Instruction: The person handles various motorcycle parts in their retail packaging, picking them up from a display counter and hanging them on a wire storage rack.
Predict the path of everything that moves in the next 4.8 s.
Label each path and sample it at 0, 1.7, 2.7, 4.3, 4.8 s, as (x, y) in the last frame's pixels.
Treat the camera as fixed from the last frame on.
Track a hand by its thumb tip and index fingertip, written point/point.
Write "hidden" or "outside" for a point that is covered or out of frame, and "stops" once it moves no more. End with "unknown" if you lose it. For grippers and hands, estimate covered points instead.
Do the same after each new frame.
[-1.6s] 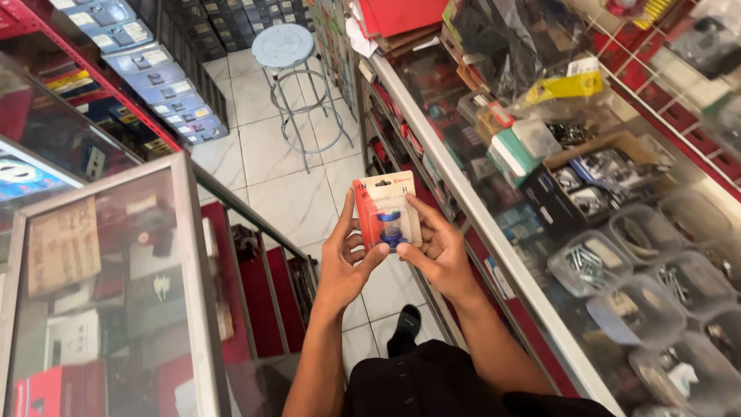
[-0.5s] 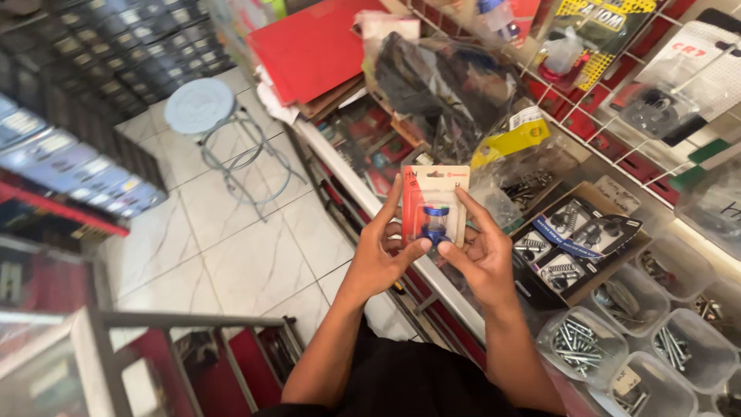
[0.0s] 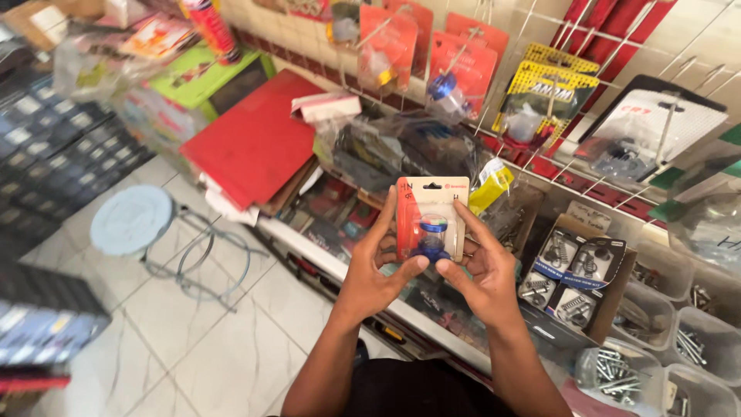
blue part in red and cream blister pack: (433, 220) outside outside outside outside
left hand: (429, 261)/(390, 186) outside outside unknown
right hand: (439, 261)/(457, 203) outside outside outside (479, 20)/outside

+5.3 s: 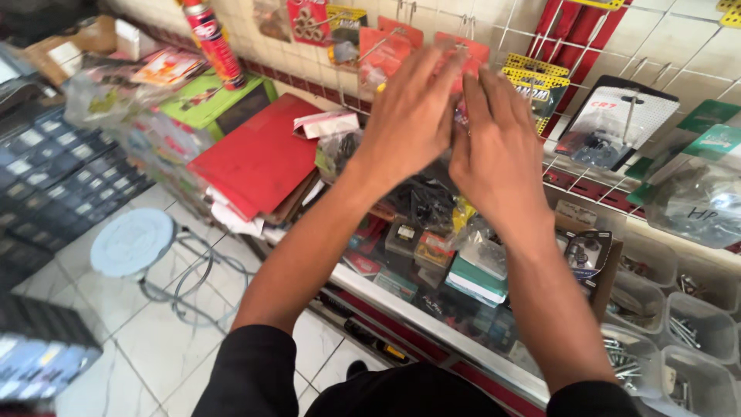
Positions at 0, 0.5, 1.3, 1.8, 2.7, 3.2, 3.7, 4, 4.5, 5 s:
left hand: (444, 100)/(460, 52) (431, 266)/(431, 227) outside outside outside unknown
right hand: (465, 127)/(472, 72) (446, 272)/(441, 231) outside outside outside unknown

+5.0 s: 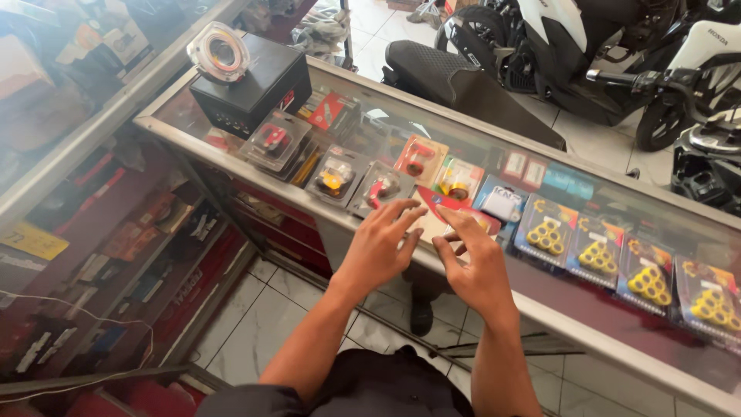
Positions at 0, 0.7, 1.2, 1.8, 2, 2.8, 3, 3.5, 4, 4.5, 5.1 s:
red part in red and tan blister pack: (420, 159) (420, 159) (432, 151) (427, 152) (424, 149) (417, 141) (416, 125) (411, 145) (414, 130) (414, 159) (471, 251)
left hand: (418, 232)/(423, 208) (422, 159)/(416, 136) (427, 147)/(413, 139) (424, 147)/(411, 147) (423, 142)/(402, 130) (416, 144)/(395, 125) (414, 144)/(393, 114) (406, 108)/(400, 128) (410, 102)/(407, 112) (397, 142)/(407, 120) (429, 271)/(473, 189)
right hand: (434, 241)/(438, 207) (443, 187)/(453, 159) (419, 166)/(433, 132) (409, 165)/(435, 126) (405, 162)/(425, 122) (398, 155)/(415, 138) (402, 149)/(411, 135) (408, 158)/(438, 137) (403, 146)/(432, 125) (395, 167)/(426, 148) (469, 262)/(502, 255)

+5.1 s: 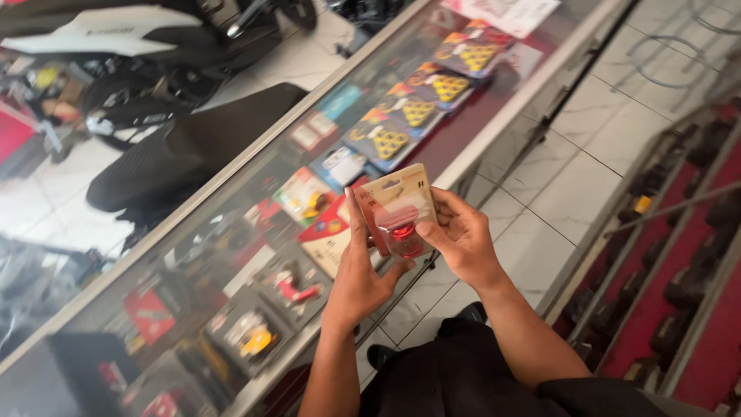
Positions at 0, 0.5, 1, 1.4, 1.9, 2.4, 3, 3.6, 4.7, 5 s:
red part in red and tan blister pack: (397, 214) (523, 167) (686, 142) outside outside outside outside outside outside outside
left hand: (410, 264)/(346, 192) (504, 206)/(475, 132) (649, 183)/(676, 113) (721, 187)/outside outside outside outside outside outside outside
right hand: (420, 225)/(418, 191) (548, 199)/(549, 146) (697, 184)/(719, 134) outside outside outside outside outside outside outside

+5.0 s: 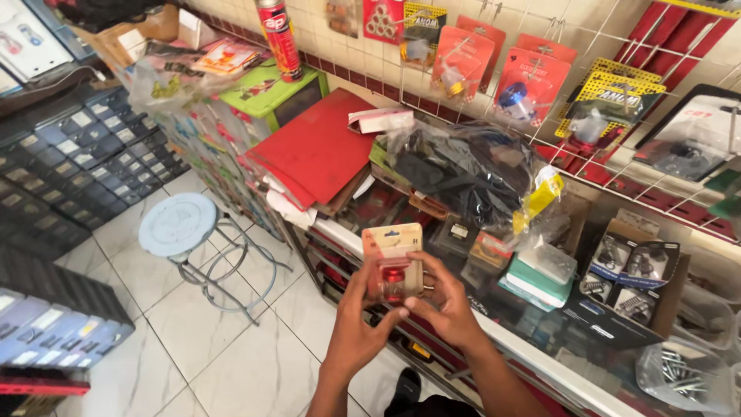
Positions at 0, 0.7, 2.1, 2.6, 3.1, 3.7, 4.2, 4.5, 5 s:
red part in red and tan blister pack: (394, 264) (483, 180) outside outside outside outside outside outside outside
left hand: (405, 311)/(372, 252) (473, 229)/(471, 173) outside outside outside outside outside (540, 14)/outside (440, 114)/(447, 79)
right hand: (406, 301)/(410, 253) (479, 244)/(504, 199) outside outside outside outside outside (562, 25)/outside (499, 159)/(517, 126)

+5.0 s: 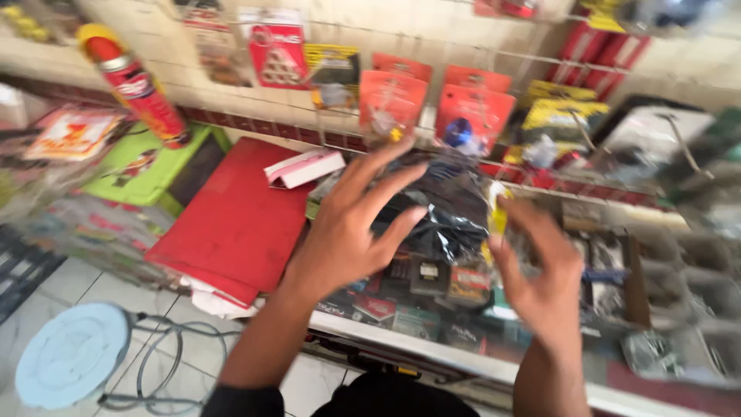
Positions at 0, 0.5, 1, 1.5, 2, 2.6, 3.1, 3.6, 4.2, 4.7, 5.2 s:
left hand: (417, 211)/(415, 169) (366, 317)/(359, 295) (350, 399)/(331, 376) outside outside outside outside outside outside outside unknown
right hand: (493, 238)/(505, 199) (423, 302)/(419, 274) (386, 374)/(365, 348) outside outside outside outside outside outside unknown

